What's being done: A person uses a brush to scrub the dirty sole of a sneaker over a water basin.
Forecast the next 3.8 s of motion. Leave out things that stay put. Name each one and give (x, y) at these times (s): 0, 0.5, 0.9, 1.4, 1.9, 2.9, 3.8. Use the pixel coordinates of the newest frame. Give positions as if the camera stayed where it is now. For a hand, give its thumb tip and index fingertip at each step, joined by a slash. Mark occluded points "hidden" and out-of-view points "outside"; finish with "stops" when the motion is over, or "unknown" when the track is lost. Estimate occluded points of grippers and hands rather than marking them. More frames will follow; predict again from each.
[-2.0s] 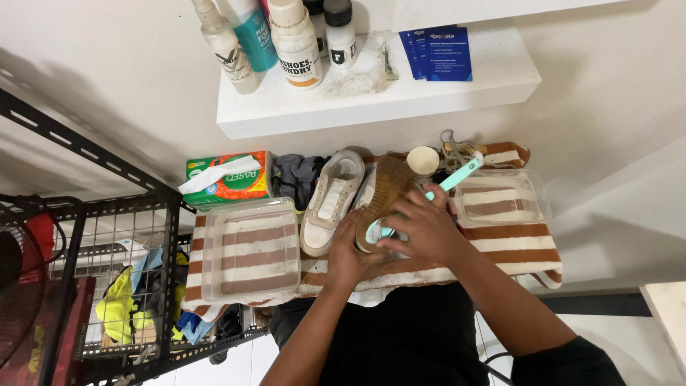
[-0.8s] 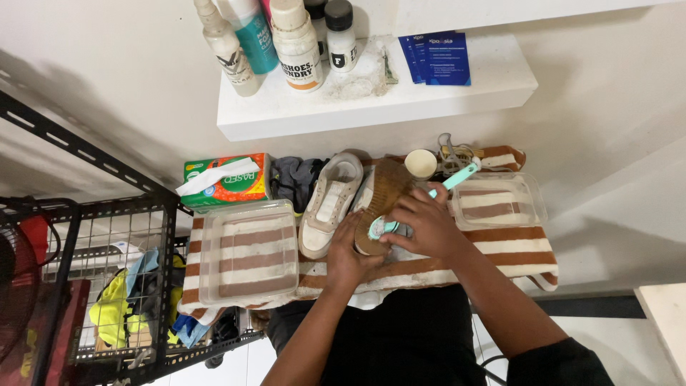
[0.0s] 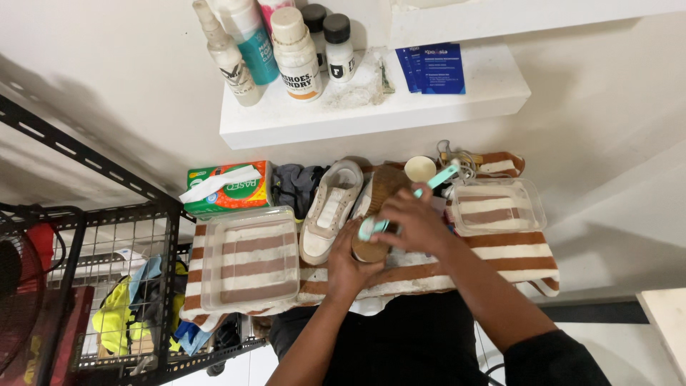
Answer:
mint green long-handled brush: (414, 196) (413, 198) (399, 205) (418, 190) (426, 198) (438, 194) (420, 205)
right hand: (370, 237)/(380, 223) (365, 239)/(378, 224) (356, 248)/(367, 235) (371, 223)/(382, 210) (381, 233)/(393, 222) (392, 229)/(402, 217) (371, 260)/(391, 241)

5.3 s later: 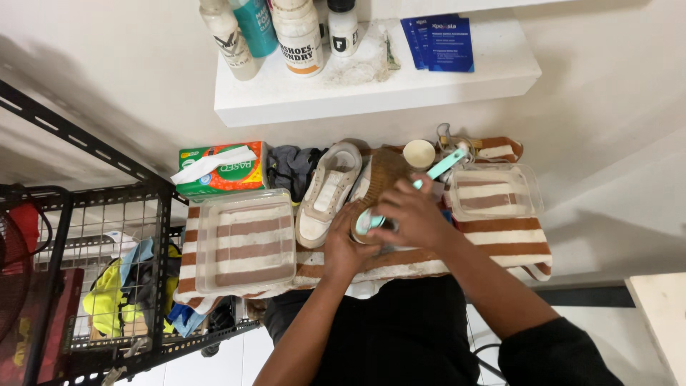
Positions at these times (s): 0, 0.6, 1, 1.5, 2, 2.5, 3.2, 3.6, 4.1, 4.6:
mint green long-handled brush: (414, 188) (419, 173) (413, 179) (422, 170) (421, 167) (409, 183) (422, 168) (432, 168) (428, 179) (425, 172)
right hand: (364, 233)/(381, 217) (368, 212)/(381, 198) (368, 217)/(378, 203) (372, 199)/(383, 189) (377, 196)/(388, 186) (363, 227)/(374, 214) (374, 200)/(385, 189) (384, 189)/(394, 180) (375, 208)/(388, 198) (373, 210)/(387, 196)

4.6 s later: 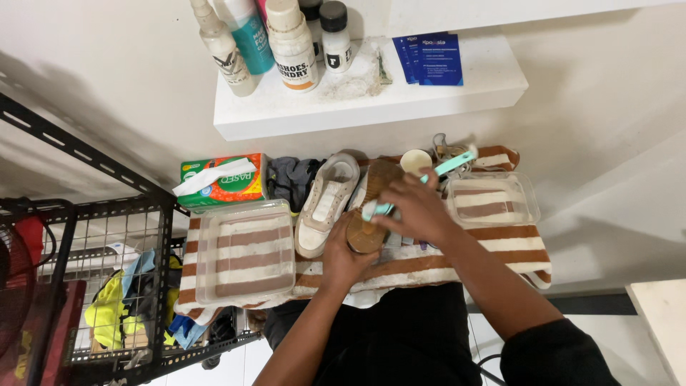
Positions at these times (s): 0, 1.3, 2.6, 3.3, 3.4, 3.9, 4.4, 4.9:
mint green long-handled brush: (420, 181) (417, 201) (414, 202) (421, 189) (423, 188) (405, 194) (400, 205) (395, 210)
right hand: (370, 220)/(383, 205) (375, 253)/(386, 236) (373, 249)/(383, 233) (380, 234)/(391, 220) (379, 235)/(391, 219) (367, 245)/(376, 227) (360, 260)/(375, 243) (352, 265)/(368, 248)

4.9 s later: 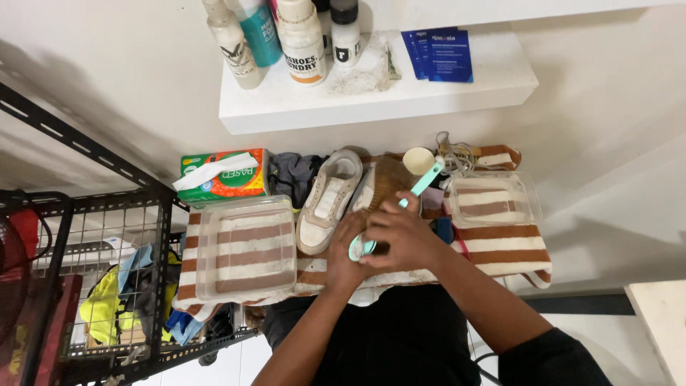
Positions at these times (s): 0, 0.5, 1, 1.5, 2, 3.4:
white sneaker with brown gum sole: (377, 199) (378, 203) (377, 203) (373, 205) (351, 207) (371, 223)
mint green long-handled brush: (399, 207) (418, 179) (415, 187) (473, 169) (420, 204) (427, 201)
light gray cloth: hidden hidden hidden (400, 219) (400, 219) (381, 209)
left hand: (387, 252)/(367, 215) (382, 252)/(364, 213) (381, 251)/(361, 214) (375, 253)/(350, 215) (361, 256)/(323, 222) (377, 268)/(350, 232)
right hand: (355, 262)/(371, 246) (373, 213)/(384, 202) (373, 226)/(383, 214) (415, 172)/(425, 160) (403, 178)/(413, 175) (359, 232)/(380, 233)

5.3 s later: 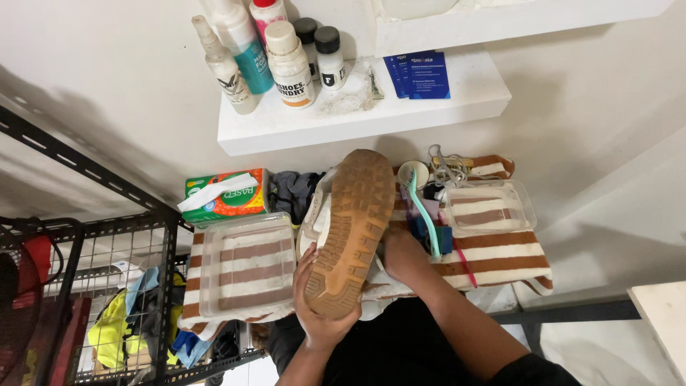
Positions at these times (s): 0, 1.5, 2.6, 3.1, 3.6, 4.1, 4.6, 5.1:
white sneaker with brown gum sole: (349, 233) (365, 233) (380, 239) stops
mint green long-handled brush: (423, 212) (529, 233) (543, 226) (447, 189) (428, 201) (434, 191) (447, 189) (427, 208)
left hand: (357, 293)/(312, 264) (372, 273)/(328, 227) (379, 279)/(356, 242) (379, 273)/(365, 239) (379, 269)/(363, 237) (379, 271)/(363, 238) (380, 272)/(353, 233) (382, 274)/(349, 233)
right hand: (384, 248)/(380, 250) (497, 224)/(494, 219) (495, 213)/(489, 200) (400, 218)/(402, 206) (395, 233)/(394, 223) (398, 224)/(398, 215) (404, 218)/(406, 211) (389, 234)/(394, 228)

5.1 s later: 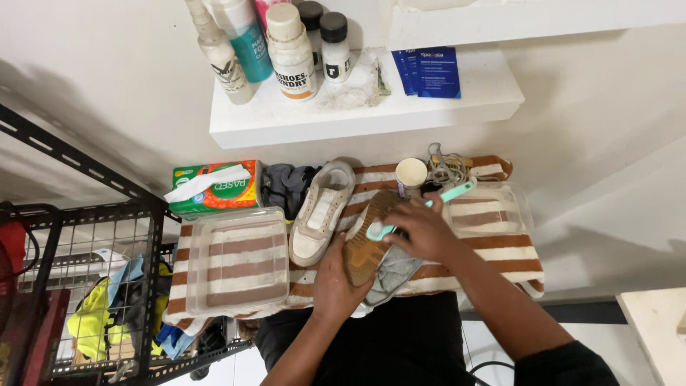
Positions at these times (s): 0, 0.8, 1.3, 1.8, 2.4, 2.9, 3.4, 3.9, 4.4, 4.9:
mint green long-handled brush: (423, 206) (429, 252) (420, 246) (438, 245) (424, 239) (441, 226) (432, 253) (444, 232) (418, 260) (424, 262)
right hand: (384, 232)/(389, 225) (394, 251)/(380, 237) (391, 247)/(371, 235) (402, 254)/(395, 253) (383, 235)/(379, 234) (405, 230)/(399, 228) (404, 251)/(391, 243) (414, 236)/(402, 227) (391, 263)/(373, 250) (400, 267)/(385, 257)

